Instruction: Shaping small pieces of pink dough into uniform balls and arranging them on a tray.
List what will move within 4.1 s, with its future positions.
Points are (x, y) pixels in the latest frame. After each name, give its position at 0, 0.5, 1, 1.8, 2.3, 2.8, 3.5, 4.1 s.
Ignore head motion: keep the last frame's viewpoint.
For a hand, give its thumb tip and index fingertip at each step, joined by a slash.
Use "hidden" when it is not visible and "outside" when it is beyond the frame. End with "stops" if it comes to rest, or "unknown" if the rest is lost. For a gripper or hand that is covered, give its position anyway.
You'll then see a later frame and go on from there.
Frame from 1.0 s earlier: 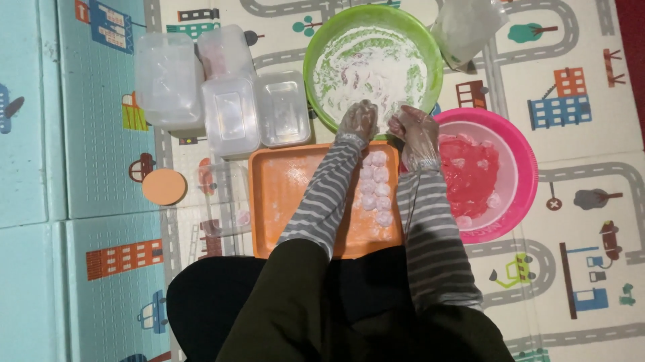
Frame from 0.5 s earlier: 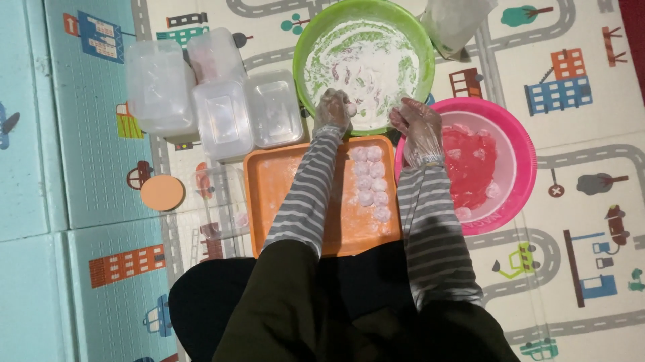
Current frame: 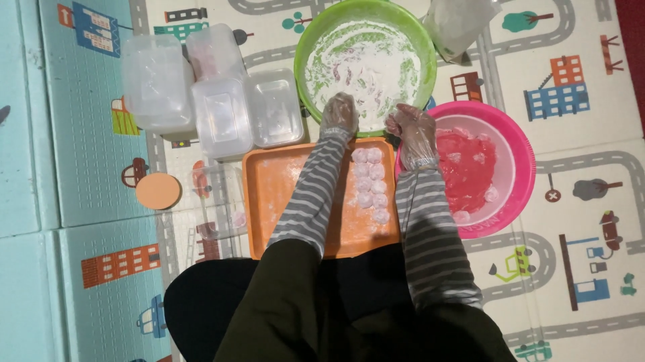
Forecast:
flour-coated pink dough ball: (357, 115) (362, 121) (361, 109) (353, 137) (353, 162) (355, 162) (350, 162) (351, 191)
left hand: (356, 114)/(348, 106) (357, 103)/(350, 105) (354, 107)/(347, 95) (358, 132)/(350, 128) (352, 163)/(347, 153) (348, 161)/(343, 156) (354, 162)/(342, 152) (341, 207)/(326, 192)
right hand: (396, 111)/(399, 103) (395, 110)/(398, 101) (397, 108)/(400, 100) (407, 116)/(409, 108) (418, 125)/(420, 117) (420, 124)/(424, 128) (431, 130)/(435, 138) (476, 202)/(478, 189)

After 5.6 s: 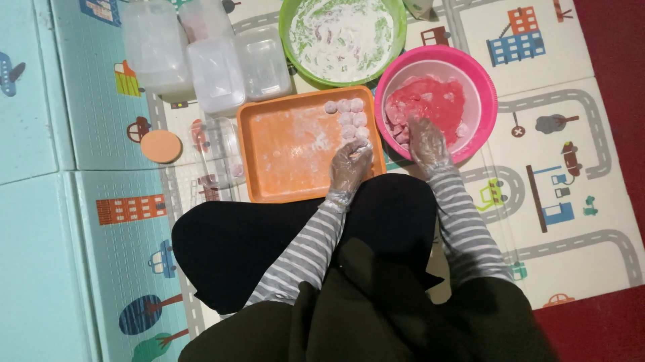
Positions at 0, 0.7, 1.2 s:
left hand: (373, 151)/(364, 143) (397, 125)/(396, 113) (409, 139)/(407, 123)
right hand: (411, 133)/(408, 119) (397, 132)/(405, 123) (409, 125)/(408, 127)

